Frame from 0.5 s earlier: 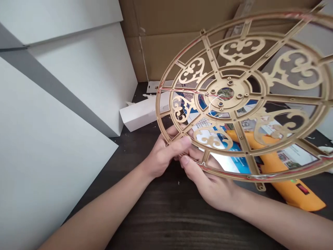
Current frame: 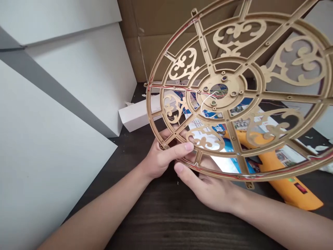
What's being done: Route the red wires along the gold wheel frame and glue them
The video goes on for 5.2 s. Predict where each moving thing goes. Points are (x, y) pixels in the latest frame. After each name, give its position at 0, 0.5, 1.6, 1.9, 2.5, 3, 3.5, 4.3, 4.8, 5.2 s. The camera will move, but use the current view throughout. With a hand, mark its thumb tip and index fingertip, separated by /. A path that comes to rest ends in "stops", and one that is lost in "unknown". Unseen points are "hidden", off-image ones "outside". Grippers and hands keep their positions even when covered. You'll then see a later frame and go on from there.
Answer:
gold wheel frame with red wires: (219, 92) (208, 92) (212, 107) (199, 99) (206, 99) (201, 96) (201, 98) (196, 100) (193, 95) (190, 92)
left hand: (192, 145)/(191, 140) (184, 136)/(183, 137) (194, 145)/(201, 148) (183, 135)/(187, 137) (179, 135)/(192, 140) (192, 153)/(200, 150) (181, 138)/(200, 153) (193, 144)/(197, 151) (188, 142)/(190, 144) (187, 139)/(189, 138)
right hand: (173, 166)/(168, 169) (198, 155)/(185, 178) (179, 172)/(178, 183) (184, 172)/(183, 187) (194, 151)/(178, 166) (195, 153)/(187, 177) (194, 153)/(188, 177) (190, 154)/(184, 179) (183, 161)/(176, 175) (177, 169)/(179, 178)

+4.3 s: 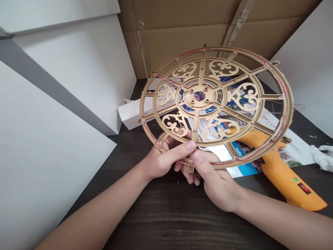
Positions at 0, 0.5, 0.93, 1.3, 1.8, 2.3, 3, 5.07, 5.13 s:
gold wheel frame with red wires: (199, 97) (195, 92) (192, 88) (168, 80) (171, 81) (170, 83) (167, 82) hidden hidden
left hand: (195, 142)/(198, 150) (190, 140)/(191, 143) (188, 137)/(191, 136) (179, 128)/(183, 124) (182, 127)/(185, 125) (182, 126)/(186, 124) (186, 130)/(196, 125) unknown
right hand: (192, 153)/(185, 178) (184, 160)/(176, 174) (178, 168)/(179, 178) (174, 169)/(174, 181) (178, 180)/(177, 191) (173, 173)/(166, 181) (180, 150)/(183, 179) (177, 158)/(174, 134) (177, 159)/(174, 134)

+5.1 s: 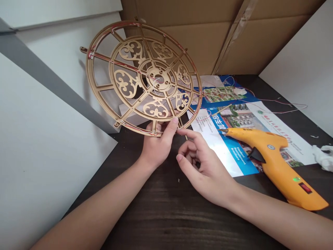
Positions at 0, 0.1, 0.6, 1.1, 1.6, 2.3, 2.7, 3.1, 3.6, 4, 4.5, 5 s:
gold wheel frame with red wires: hidden hidden hidden (161, 81) (163, 82) (161, 81) (163, 86) (166, 87) (168, 88) (169, 88) (170, 88) (234, 118)
right hand: (178, 157)/(175, 132) (178, 157)/(175, 133) (179, 157)/(175, 135) (181, 154)/(181, 135) (179, 157)/(177, 135) (178, 162)/(175, 144) (165, 221)/(183, 216) (174, 232)/(191, 232) (176, 230)/(191, 232) (174, 232)/(189, 231) (174, 234)/(188, 230) (174, 217)/(183, 217)

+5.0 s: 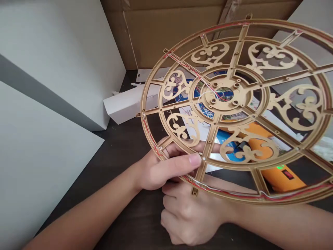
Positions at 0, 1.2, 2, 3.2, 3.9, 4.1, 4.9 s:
gold wheel frame with red wires: (225, 94) (227, 101) (207, 98) (221, 104) (218, 105) (218, 103) (213, 104)
left hand: (201, 155)/(220, 155) (206, 164)/(237, 163) (192, 148)/(213, 153) (199, 155)/(222, 164) (199, 157)/(221, 164) (198, 163)/(218, 163) (195, 158)/(214, 160)
right hand: (167, 218)/(176, 218) (162, 226)/(175, 218) (158, 222)/(174, 216) stops

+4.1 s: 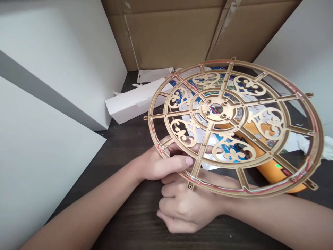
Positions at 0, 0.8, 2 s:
gold wheel frame with red wires: (216, 109) (211, 110) (220, 121)
left hand: (197, 162)/(215, 163) (194, 159)/(211, 161) (198, 163)/(216, 170)

